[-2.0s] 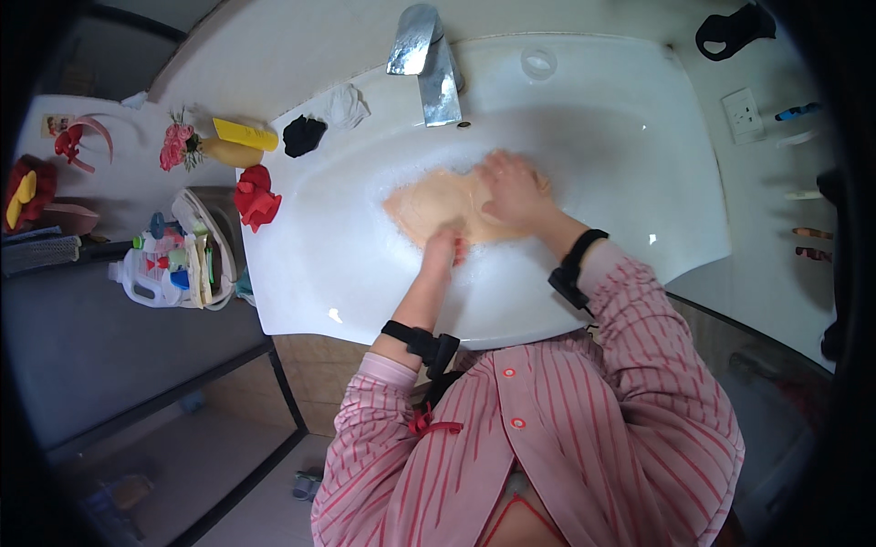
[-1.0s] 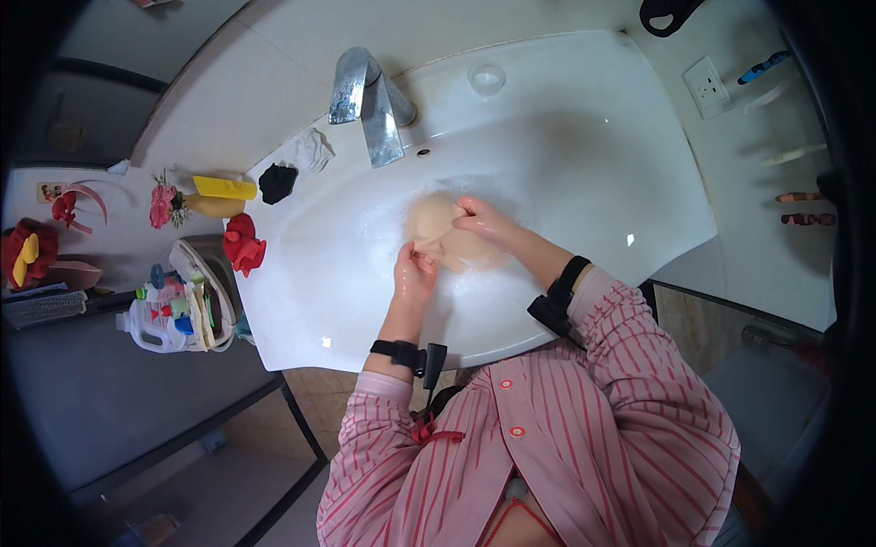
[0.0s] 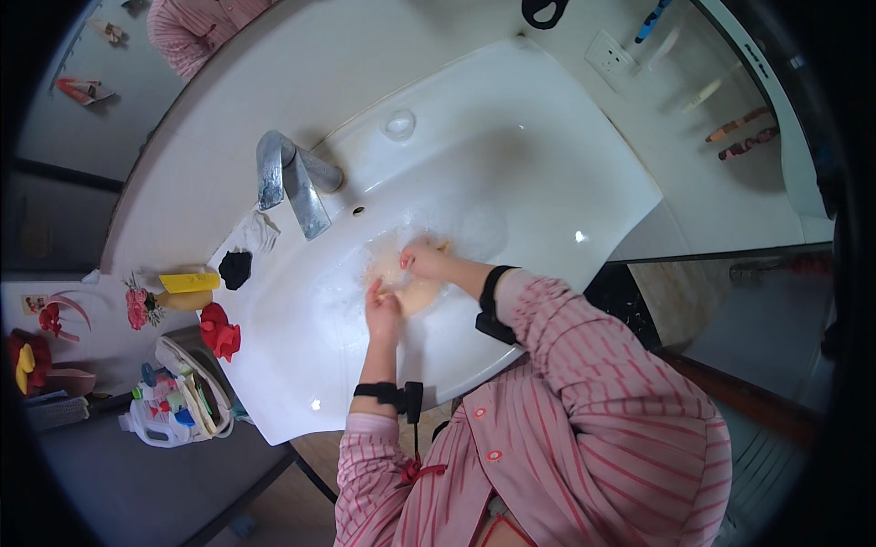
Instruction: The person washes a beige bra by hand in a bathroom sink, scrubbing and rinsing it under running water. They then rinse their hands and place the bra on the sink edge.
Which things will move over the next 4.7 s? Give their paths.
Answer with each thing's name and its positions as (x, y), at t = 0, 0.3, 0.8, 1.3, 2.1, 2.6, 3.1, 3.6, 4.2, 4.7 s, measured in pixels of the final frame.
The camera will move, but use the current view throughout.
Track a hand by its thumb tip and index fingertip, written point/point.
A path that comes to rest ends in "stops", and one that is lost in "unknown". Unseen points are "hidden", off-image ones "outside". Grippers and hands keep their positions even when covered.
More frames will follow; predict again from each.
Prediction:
beige bra: (407, 280) (380, 299) (396, 273) (370, 294) (391, 305) (410, 291) (382, 292) (385, 320) (414, 271) (417, 289)
left hand: (392, 294)/(382, 281) (340, 289)/(333, 271) (374, 291)/(385, 288) (364, 287)/(390, 277) (376, 282)/(394, 272) (382, 299)/(387, 301) (373, 291)/(392, 279) (362, 286)/(380, 275) (364, 306)/(372, 308) (398, 293)/(401, 290)
right hand: (409, 266)/(401, 261) (387, 288)/(377, 275) (414, 259)/(419, 234) (382, 312)/(373, 307) (376, 287)/(381, 286) (420, 275)/(422, 254) (387, 306)/(376, 292) (368, 320)/(367, 309) (424, 236)/(433, 224) (423, 269)/(427, 258)

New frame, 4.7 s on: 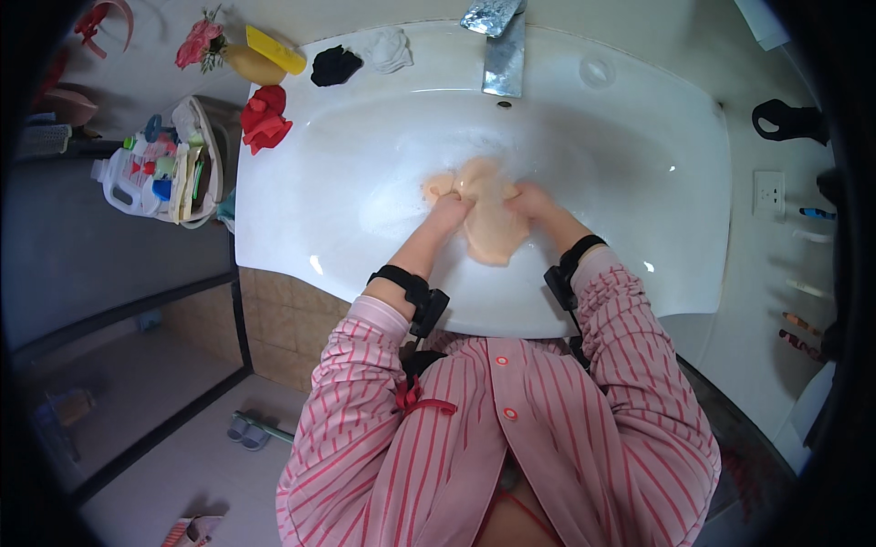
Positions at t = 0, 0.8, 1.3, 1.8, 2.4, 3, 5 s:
beige bra: (487, 212) (520, 176) (518, 214) (485, 195) (478, 206) (418, 210) (414, 261)
left hand: (470, 203)/(471, 202) (483, 167)/(509, 181) (524, 231)/(531, 213) (460, 170)/(472, 167) (495, 183)/(497, 193) (416, 164)/(425, 171) (366, 213)/(384, 225)
right hand: (507, 199)/(514, 193) (550, 147)/(557, 140) (534, 181)/(490, 188) (514, 182)/(510, 172) (471, 268)/(470, 264) (437, 255)/(424, 242) (497, 167)/(500, 164)

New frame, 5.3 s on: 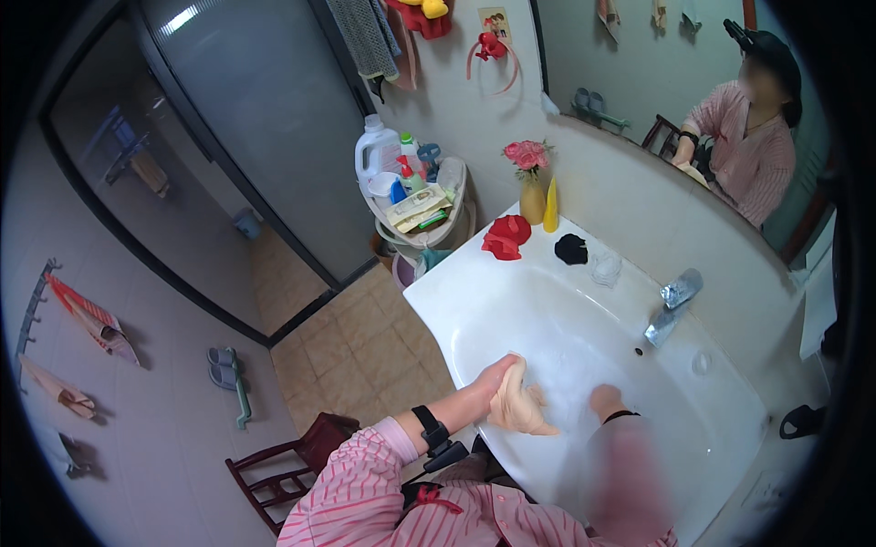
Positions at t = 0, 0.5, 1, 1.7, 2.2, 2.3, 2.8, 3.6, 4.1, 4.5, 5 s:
beige bra: (519, 405) (546, 398) (547, 393) (537, 391) (531, 368) (528, 366) (514, 373) (523, 380) stops
left hand: (522, 353)/(525, 369) (557, 350)/(555, 364) (571, 346)/(569, 360) (570, 356)/(574, 370) (542, 324)/(549, 337) (539, 319)/(544, 332) (522, 332)/(526, 342) (529, 339)/(533, 349) (525, 339)/(529, 349) stops
right hand: (595, 398)/(596, 398) (618, 396)/(618, 395) (596, 415)/(594, 410) (567, 371)/(578, 365) (631, 418)/(627, 405) (610, 431)/(615, 426) (564, 472)/(577, 469) (690, 303)/(678, 305) (694, 369)/(688, 358) (640, 373)/(629, 370) (639, 369)/(629, 369)

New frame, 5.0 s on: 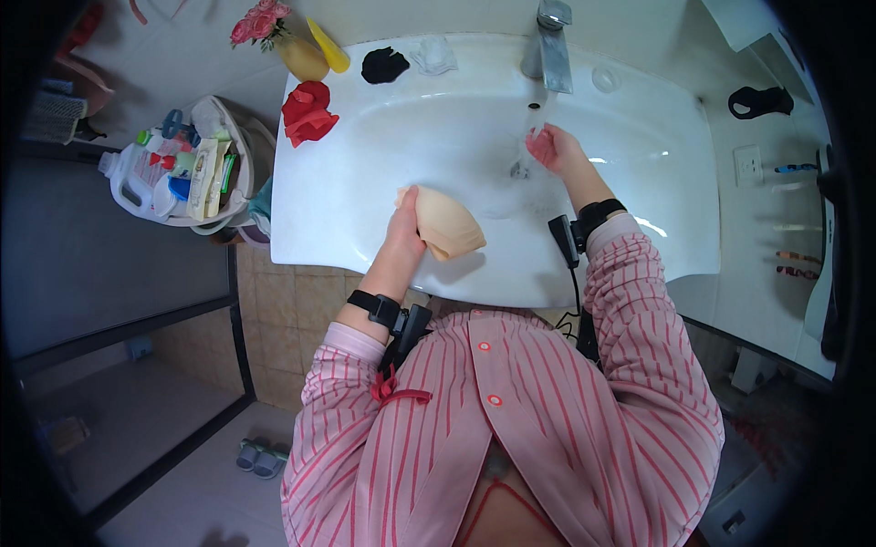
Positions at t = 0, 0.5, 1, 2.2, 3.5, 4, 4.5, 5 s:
beige bra: (446, 223) (453, 222) (442, 212) (436, 209) (439, 208) (424, 195) (408, 181) (408, 180)
left hand: (413, 186)/(425, 191) (420, 182)/(433, 187) (407, 174)/(420, 177) stops
right hand: (541, 121)/(532, 128) (536, 154)/(535, 166) (557, 91)/(539, 93) (507, 138)/(504, 153) (551, 96)/(537, 102) (543, 127)/(535, 137) (499, 159)/(496, 171) (492, 129)/(478, 134)

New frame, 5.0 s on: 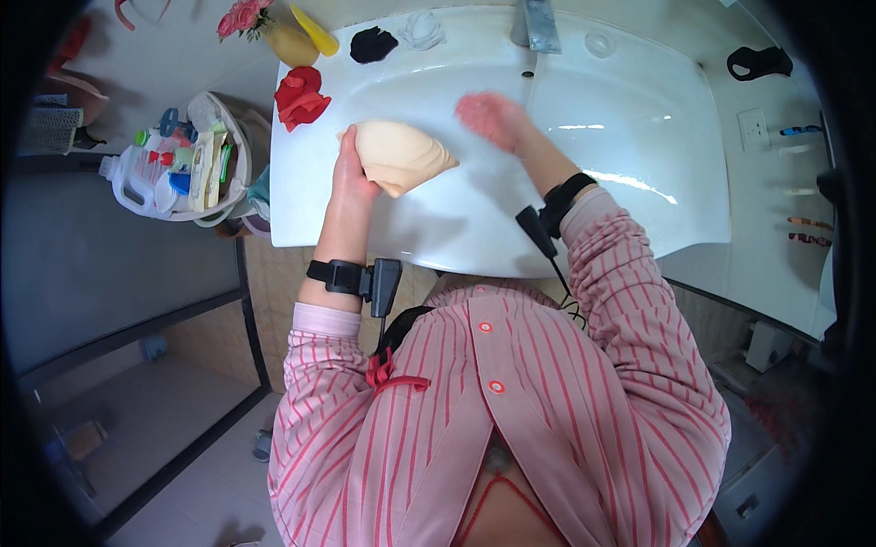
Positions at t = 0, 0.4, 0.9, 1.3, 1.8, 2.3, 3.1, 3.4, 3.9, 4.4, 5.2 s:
beige bra: (401, 155) (429, 163) (500, 171) (584, 187) (560, 172) (532, 158) (530, 157) (544, 158) (543, 157) (553, 155) (551, 168)
left hand: (352, 125)/(373, 125) (391, 120)/(420, 125) (480, 104)/(509, 122) (584, 119)/(581, 125) (520, 112)/(544, 115) (513, 116)/(547, 133) (552, 138)/(559, 139) (542, 150)/(535, 139) (545, 126)/(544, 118) (533, 124)/(539, 128) (543, 119)/(555, 129)
right hand: (483, 99)/(469, 105) (533, 100)/(517, 105) (687, 147)/(649, 159) (739, 332)/(741, 316) (601, 140)/(565, 162) (525, 170)/(533, 150) (530, 113)/(540, 124) (551, 136)/(548, 129) (564, 140)/(561, 126) (574, 109)/(573, 105) (545, 109)/(551, 123)

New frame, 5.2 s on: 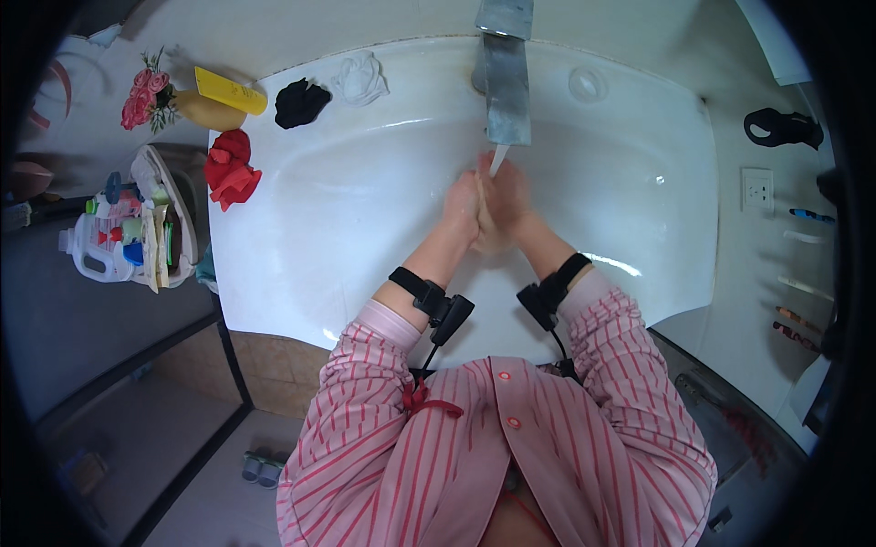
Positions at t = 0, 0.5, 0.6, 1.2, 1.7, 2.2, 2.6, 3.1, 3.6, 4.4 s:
beige bra: (485, 216) (486, 223) (486, 220) (484, 199) (482, 215) (480, 231) (488, 214) (466, 207) (485, 201) (460, 189)
left hand: (475, 165)/(489, 173) (482, 171)/(488, 173) (490, 181)/(493, 183) (456, 182)/(458, 181) (466, 170)/(481, 182) (465, 176)/(490, 183) (479, 195)/(484, 200) (473, 185)/(475, 186) (463, 203)/(465, 198) (453, 166)/(473, 167)
right hand: (474, 161)/(483, 171) (470, 165)/(477, 174) (459, 186)/(464, 190) (507, 158)/(502, 160) (452, 196)/(456, 203) (462, 179)/(467, 185) (504, 154)/(508, 161) (470, 207)/(484, 200) (521, 173)/(518, 175) (440, 198)/(452, 205)

